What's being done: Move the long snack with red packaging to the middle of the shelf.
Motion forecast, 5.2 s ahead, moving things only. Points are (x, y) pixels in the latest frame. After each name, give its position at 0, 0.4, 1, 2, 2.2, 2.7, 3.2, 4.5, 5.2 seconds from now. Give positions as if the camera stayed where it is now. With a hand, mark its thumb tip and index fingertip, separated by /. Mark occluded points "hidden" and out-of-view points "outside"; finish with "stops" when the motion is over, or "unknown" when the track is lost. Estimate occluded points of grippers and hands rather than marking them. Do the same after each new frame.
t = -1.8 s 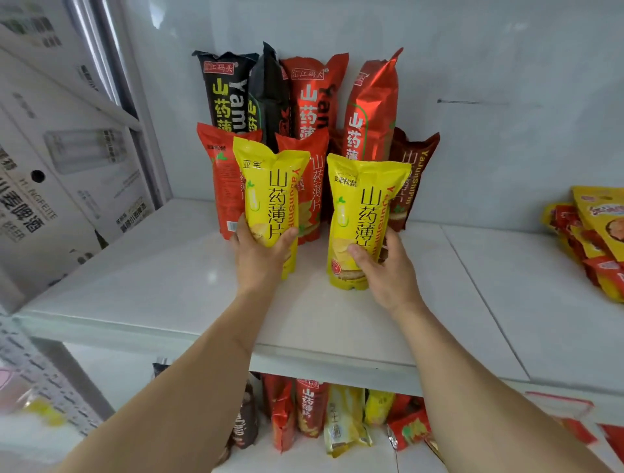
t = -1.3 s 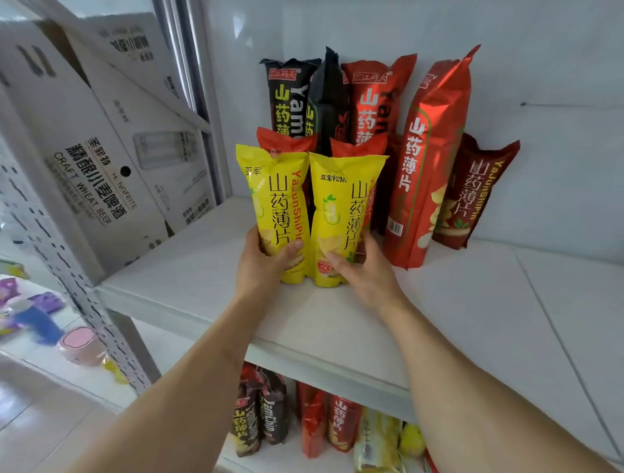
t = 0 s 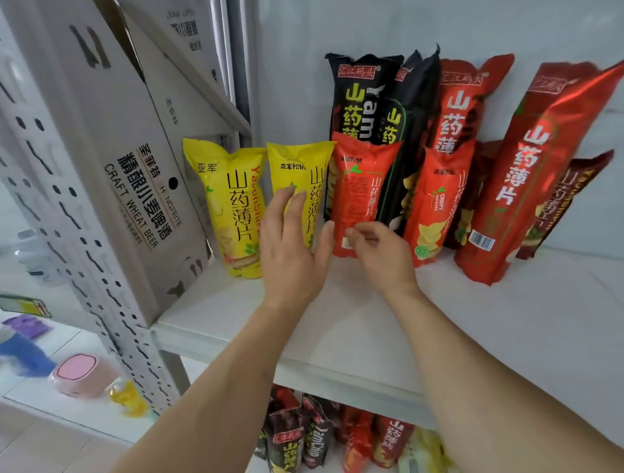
orange yam chip bag: (359, 193) (358, 186) (338, 219) (292, 230) stops
orange yam chip bag: (436, 205) (439, 197) (403, 210) (379, 211) stops
brown yam chip bag: (561, 205) (561, 205) (561, 205) (561, 205) (561, 205) (561, 193) (555, 201) (605, 229) (584, 241)
brown yam chip bag: (475, 190) (475, 190) (475, 190) (475, 190) (475, 190) (475, 190) (475, 190) (519, 177) (522, 214)
tall red yam chip bag: (527, 176) (527, 176) (527, 176) (527, 176) (527, 176) (527, 176) (538, 170) (582, 163) (582, 163)
left hand: (324, 220)/(295, 194) (378, 223)/(329, 202) (361, 261)/(323, 242) (433, 269)/(406, 231) (498, 259)/(459, 222) (470, 198)/(448, 202) (527, 236)/(480, 200) (497, 186)/(451, 183) (501, 219)/(461, 202)
right hand: (347, 229)/(350, 228) (419, 188)/(467, 160) (378, 205)/(410, 182) (457, 197)/(478, 175) (554, 183)/(562, 179) (545, 191)/(557, 188) (540, 207)/(560, 195) (591, 235)/(606, 216) (570, 248)/(579, 227)

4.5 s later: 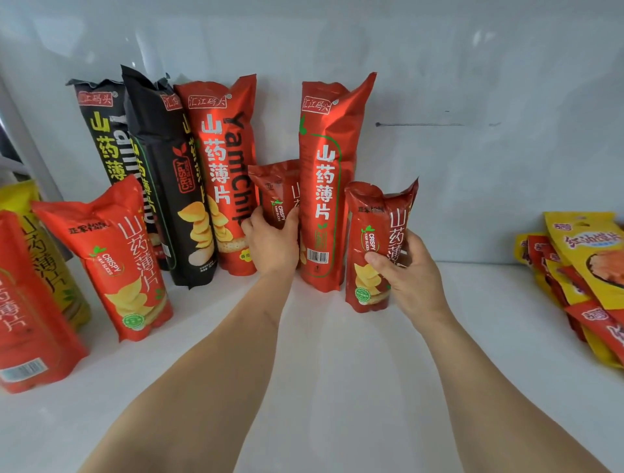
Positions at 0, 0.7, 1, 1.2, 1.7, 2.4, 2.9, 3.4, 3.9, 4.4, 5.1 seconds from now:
brown yam chip bag: (376, 244) (336, 264) (256, 283) (179, 302) (95, 291) (102, 301) stops
brown yam chip bag: (277, 200) (251, 243) (174, 288) (78, 306) outside (10, 328) stops
tall red yam chip bag: (225, 176) (225, 176) (225, 176) (225, 176) (225, 176) (225, 176) (228, 175) (239, 174) (259, 179) (298, 193) (356, 211)
tall red yam chip bag: (328, 185) (328, 185) (328, 185) (328, 185) (328, 185) (328, 185) (336, 180) (340, 183) (349, 183) (374, 181) (419, 183)
left hand: (293, 206)/(259, 206) (266, 247)/(234, 231) (195, 293)/(144, 274) (113, 323)/(34, 299) (35, 343)/outside (134, 340)/(132, 316) (234, 180)/(199, 178) (240, 176)/(208, 176) (277, 191)/(240, 184) (307, 219)/(276, 201) (377, 234)/(333, 219)
right hand: (366, 251)/(386, 228) (326, 273)/(349, 245) (249, 297)/(273, 257) (173, 314)/(205, 273) (85, 311)/(122, 276) (174, 297)/(190, 290) (302, 235)/(349, 206) (305, 235)/(355, 211) (324, 238)/(358, 210) (351, 239)/(380, 208) (423, 213)/(411, 203)

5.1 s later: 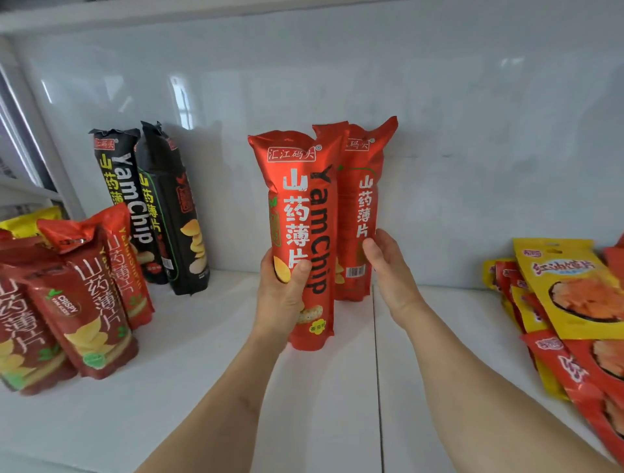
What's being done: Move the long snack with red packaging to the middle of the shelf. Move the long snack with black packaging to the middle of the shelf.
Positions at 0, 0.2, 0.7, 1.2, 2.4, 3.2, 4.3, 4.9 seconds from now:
tall red yam chip bag: (303, 234) (322, 231) (341, 227) (351, 224) stops
tall red yam chip bag: (359, 210) (324, 218) stops
tall black yam chip bag: (127, 200) (127, 200) (127, 200) (127, 200) (127, 200) (127, 200) (123, 190) (179, 221)
tall black yam chip bag: (174, 208) (174, 208) (174, 208) (174, 208) (174, 208) (174, 208) (176, 206) (249, 205)
left hand: (308, 255)/(286, 241) (320, 257)/(306, 247) (334, 264)/(326, 255) (349, 266)/(344, 257) (233, 328)/(230, 319) (141, 160)/(144, 160) (132, 162)/(127, 138) (187, 168)/(193, 144)
right hand: (360, 237)/(363, 227) (367, 253)/(382, 237) (352, 260)/(358, 239) (339, 261)/(356, 239) (275, 352)/(286, 338) (164, 214)/(189, 193) (147, 216)/(184, 179) (228, 219)/(247, 185)

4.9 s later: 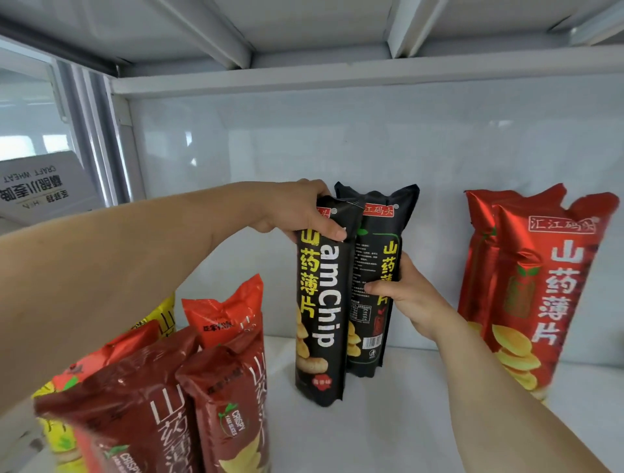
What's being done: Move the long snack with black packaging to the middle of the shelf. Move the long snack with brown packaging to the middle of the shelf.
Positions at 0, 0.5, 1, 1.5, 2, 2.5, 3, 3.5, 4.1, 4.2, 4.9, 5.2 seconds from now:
brown yam chip bag: (141, 414) (141, 414) (141, 414) (141, 414) (141, 414) (141, 414) (141, 414) (141, 414) (141, 414) (141, 414) (141, 414) (168, 406)
tall black yam chip bag: (324, 297) (338, 305) (364, 309) (369, 307) (396, 308) (394, 307) (421, 298) (438, 297) (435, 306) stops
tall black yam chip bag: (375, 273) (379, 280) (399, 283) (414, 281) (435, 283) (435, 286) (452, 195) (453, 194) stops
left hand: (342, 239)/(334, 211) (362, 235)/(312, 187) (393, 264)/(312, 249) (361, 322)/(342, 316) (391, 350)/(368, 337) (344, 318)/(383, 328) (373, 316)/(411, 331) (383, 321)/(415, 331) (374, 417)/(363, 404) (360, 452)/(350, 448) outside outside/(106, 449)
right hand: (362, 291)/(372, 250) (380, 285)/(374, 279) (388, 314)/(386, 303) (408, 311)/(401, 301) (437, 333)/(417, 312) (388, 390)/(414, 352) (429, 367)/(430, 351) (444, 367)/(440, 349) (420, 429)/(429, 407) (402, 453)/(406, 425) outside/(289, 406) (191, 460)/(249, 384)

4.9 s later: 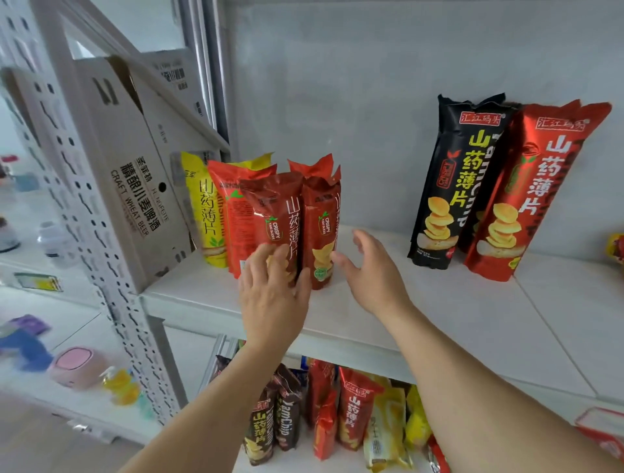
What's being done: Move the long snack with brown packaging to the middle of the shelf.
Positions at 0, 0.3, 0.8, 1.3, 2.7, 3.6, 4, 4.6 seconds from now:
brown yam chip bag: (321, 229) (321, 229) (339, 242) (366, 251) (359, 247) (376, 236) (381, 221) (385, 211)
brown yam chip bag: (278, 222) (278, 225) (295, 229) (336, 218) (354, 181) (386, 175) (394, 166) (398, 161)
left hand: (303, 269)/(283, 249) (287, 245)/(251, 236) (303, 243)/(281, 236) (329, 240)/(319, 231) (371, 255)/(342, 224) (381, 262)/(365, 236) (387, 242)/(373, 223) (378, 224)/(377, 216)
right hand: (332, 250)/(354, 228) (303, 239)/(329, 215) (321, 255)/(342, 234) (343, 270)/(368, 236) (391, 212)/(354, 223) (372, 228)/(384, 221) (376, 215)/(387, 211) (384, 219)/(387, 219)

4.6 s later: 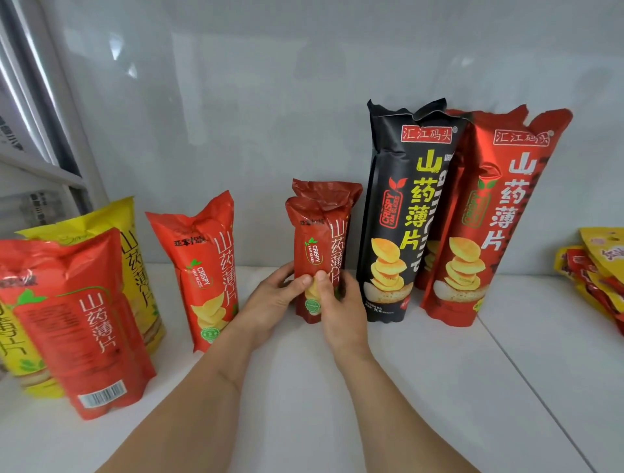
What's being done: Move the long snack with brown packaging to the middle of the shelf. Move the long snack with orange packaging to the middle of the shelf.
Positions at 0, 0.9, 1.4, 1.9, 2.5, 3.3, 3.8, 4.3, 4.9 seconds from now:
orange yam chip bag: (78, 324) (78, 324) (78, 324) (101, 308) (161, 326) (207, 305) (244, 271) (256, 251) (236, 263)
orange yam chip bag: (203, 271) (203, 271) (203, 271) (201, 277) (213, 281) (217, 224) (247, 200) (263, 187) (257, 190)
left hand: (312, 278)/(310, 261) (268, 334)/(272, 320) (113, 383)/(37, 353) (135, 362)/(63, 333) (181, 392)/(163, 344) (219, 372)/(213, 316) (256, 326)/(243, 287) (270, 296)/(259, 265) (237, 316)/(236, 275)
right hand: (318, 271)/(324, 266) (294, 326)/(298, 309) (189, 284)/(253, 250) (189, 280)/(240, 252) (193, 290)/(230, 271) (186, 341)/(244, 286) (237, 299)/(267, 271) (247, 269)/(274, 249) (239, 283)/(253, 281)

